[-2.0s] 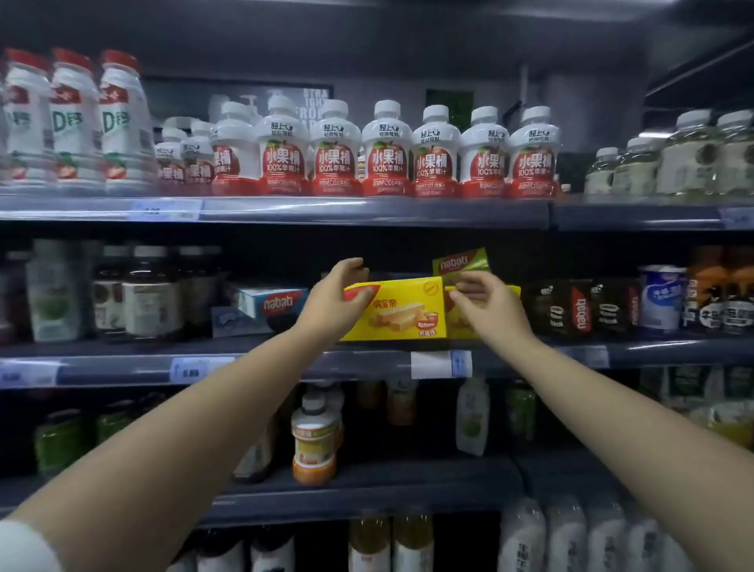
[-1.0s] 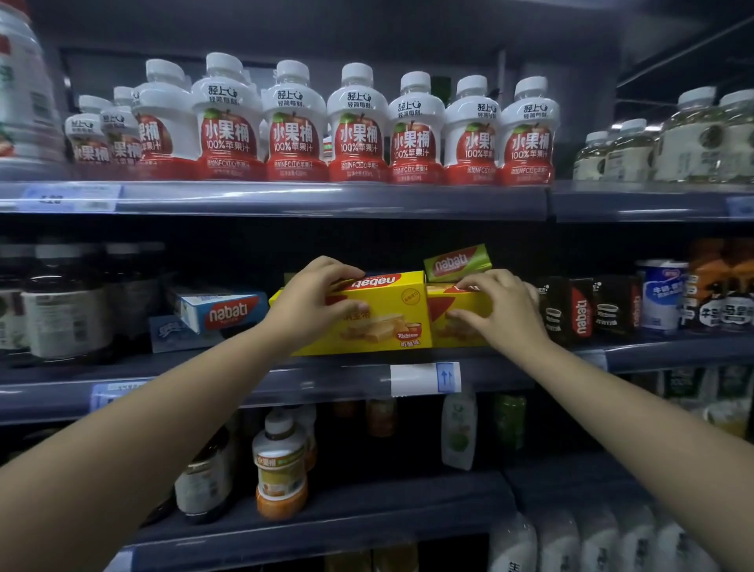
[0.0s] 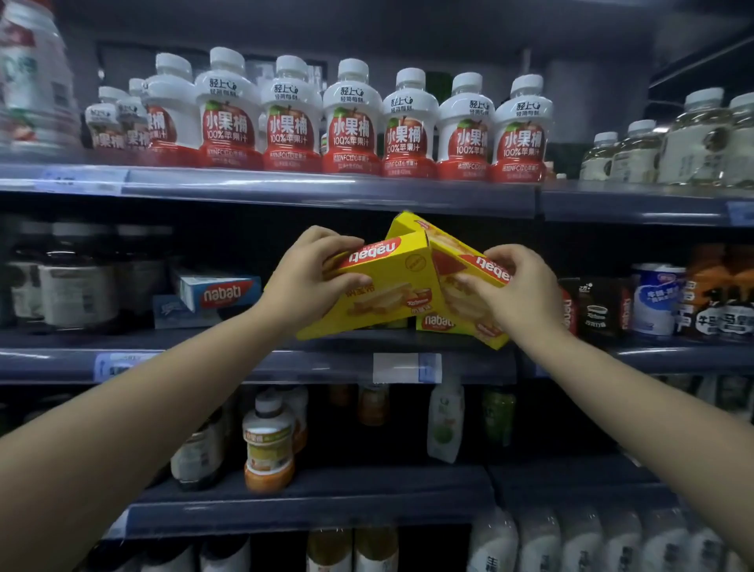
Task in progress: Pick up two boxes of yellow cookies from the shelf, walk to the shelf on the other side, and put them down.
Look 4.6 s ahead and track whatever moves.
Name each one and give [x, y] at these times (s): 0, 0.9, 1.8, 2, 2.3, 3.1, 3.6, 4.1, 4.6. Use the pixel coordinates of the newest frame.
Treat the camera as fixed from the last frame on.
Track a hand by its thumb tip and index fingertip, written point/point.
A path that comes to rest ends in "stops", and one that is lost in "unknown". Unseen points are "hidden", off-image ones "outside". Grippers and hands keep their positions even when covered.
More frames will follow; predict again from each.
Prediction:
yellow Nabati wafer box: [371, 285] outside hidden hidden hidden hidden hidden outside outside
yellow Nabati wafer box: [459, 280] [164, 518] hidden hidden hidden hidden outside outside outside
left hand: [369, 274]/[361, 235] outside unknown
right hand: [455, 271]/[481, 252] [177, 523]/[191, 498] unknown

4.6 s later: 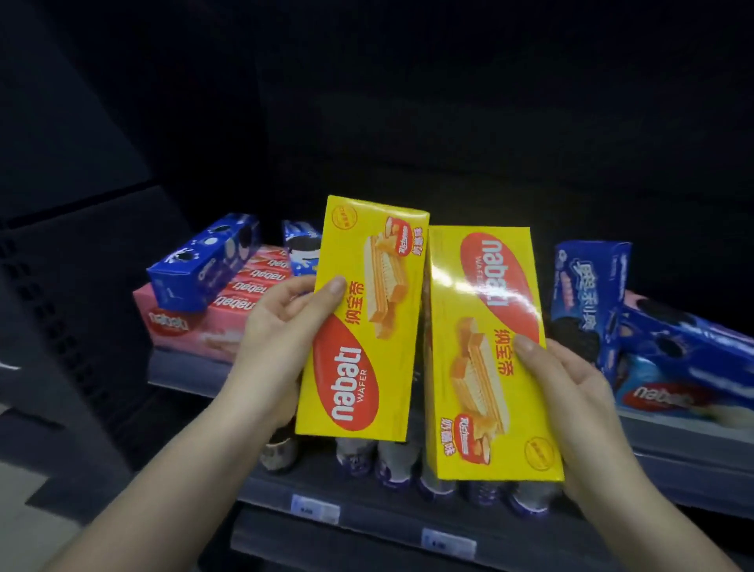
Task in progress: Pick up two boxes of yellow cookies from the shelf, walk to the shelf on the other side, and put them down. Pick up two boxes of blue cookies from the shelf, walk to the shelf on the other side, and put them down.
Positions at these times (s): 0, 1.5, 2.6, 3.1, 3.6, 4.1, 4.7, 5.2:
yellow Nabati wafer box: [363, 318] [232, 235] [217, 227] stops
yellow Nabati wafer box: [491, 351] [324, 250] [307, 243] stops
blue and green Oreo box: [453, 286] [453, 286] [439, 276] [440, 280] [517, 262] [465, 331] [478, 340] [685, 330]
blue and green Oreo box: [475, 373] [475, 373] [475, 373] [446, 368] [416, 340] [419, 325] [430, 325] [601, 312]
left hand: [341, 288]/[337, 282] [221, 197]/[231, 202] [431, 332]/[434, 298] [430, 375]/[433, 322] [391, 351]/[383, 324] [405, 348]/[392, 346] [407, 356]/[413, 341] [626, 355]/[582, 335]
right hand: [520, 346]/[498, 339] [322, 222]/[330, 231] [446, 300]/[472, 265] [453, 315]/[483, 278] [530, 338]/[580, 300] [422, 379]/[466, 374] [448, 389]/[468, 372] [662, 380]/[636, 357]

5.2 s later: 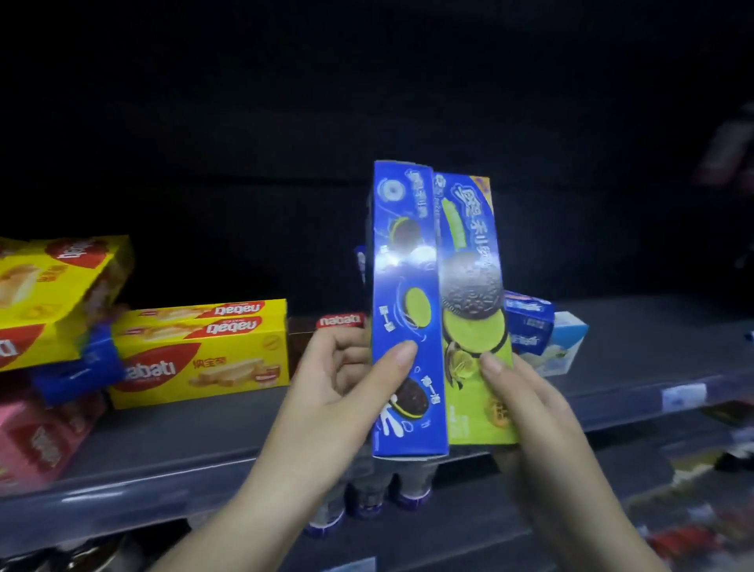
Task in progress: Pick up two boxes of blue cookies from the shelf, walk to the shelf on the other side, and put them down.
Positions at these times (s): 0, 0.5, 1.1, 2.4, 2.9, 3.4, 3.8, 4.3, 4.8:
yellow Nabati wafer box: [9, 250] [9, 250] [9, 250] [9, 250] [9, 250] [9, 250] outside outside outside
yellow Nabati wafer box: [57, 297] [57, 297] [57, 297] [57, 297] [57, 297] [57, 297] [88, 297] [105, 293] [131, 291]
blue and green Oreo box: [474, 309] [565, 299] [563, 287] [549, 285] [460, 267] stops
blue and green Oreo box: [408, 309] [518, 302] [507, 291] [492, 283] [479, 284] stops
left hand: [421, 358]/[395, 337] [499, 335]/[515, 358] [531, 328]/[490, 283] [511, 313]/[476, 263] [291, 319]/[271, 249] outside outside outside outside
right hand: [464, 363]/[446, 343] [590, 324]/[545, 311] [570, 333]/[560, 297] [552, 318]/[584, 279] [337, 340]/[326, 275] [7, 399]/outside outside [19, 367]/[5, 304] [70, 358]/[55, 300]

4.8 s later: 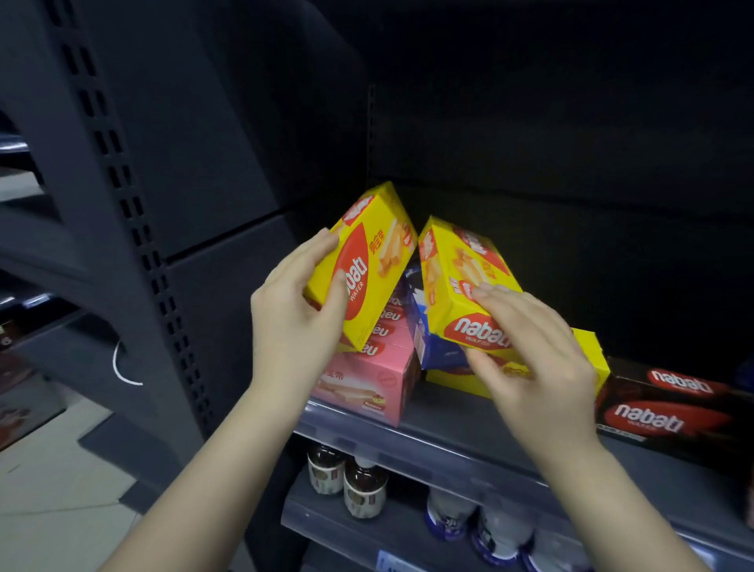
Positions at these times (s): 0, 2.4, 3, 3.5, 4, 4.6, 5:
yellow Nabati wafer box: [363, 265] [604, 393] stops
yellow Nabati wafer box: [471, 289] hidden [586, 418] [565, 437] [572, 442] [544, 426] [531, 424]
blue and pink Oreo box: outside outside outside outside [739, 435] [753, 443] [753, 443]

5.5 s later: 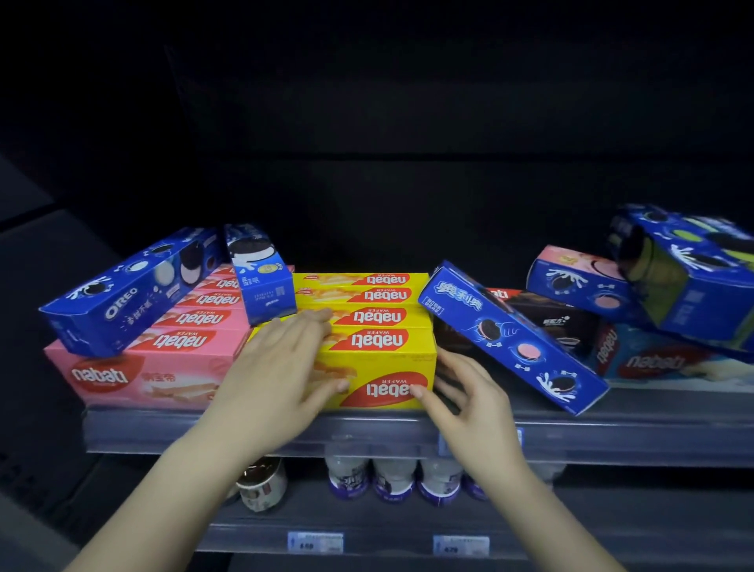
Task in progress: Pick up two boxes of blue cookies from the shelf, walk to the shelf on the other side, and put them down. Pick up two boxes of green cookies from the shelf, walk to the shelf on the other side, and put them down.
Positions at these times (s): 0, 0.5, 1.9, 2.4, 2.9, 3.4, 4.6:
yellow Nabati wafer box: [348, 368] [324, 362] hidden hidden hidden hidden hidden
blue and green Oreo box: [725, 250] [725, 250] outside hidden hidden hidden hidden
blue and green Oreo box: [677, 271] [677, 271] [719, 247] outside hidden hidden hidden
left hand: [349, 376]/[332, 337] [498, 331]/[497, 295] outside outside unknown
right hand: [412, 389]/[427, 342] [585, 355]/[599, 332] outside unknown

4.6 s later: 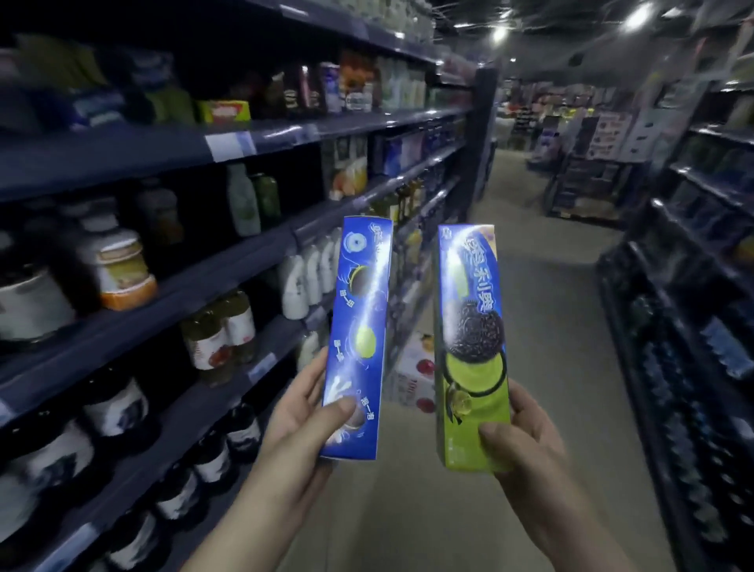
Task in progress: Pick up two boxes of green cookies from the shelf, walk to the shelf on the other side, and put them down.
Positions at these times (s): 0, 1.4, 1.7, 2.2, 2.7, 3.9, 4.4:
blue and green Oreo box: [474, 347] [208, 85] [152, 105] [179, 91] stops
blue and green Oreo box: [358, 337] [135, 137] [110, 160] [142, 97] [193, 92] [234, 121] [197, 116]
left hand: [370, 423]/[352, 347] [173, 194]/[143, 153] [158, 212]/[113, 174] [192, 140]/[135, 127] [201, 93]/[179, 90] [227, 90]/[161, 46] [170, 76]/[134, 57]
right hand: [473, 448]/[457, 382] [238, 98]/[213, 72] [185, 104]/[154, 75] [189, 76]/[172, 59] [205, 59]/[180, 48] [242, 87]/[209, 41] [228, 143]/[194, 124]

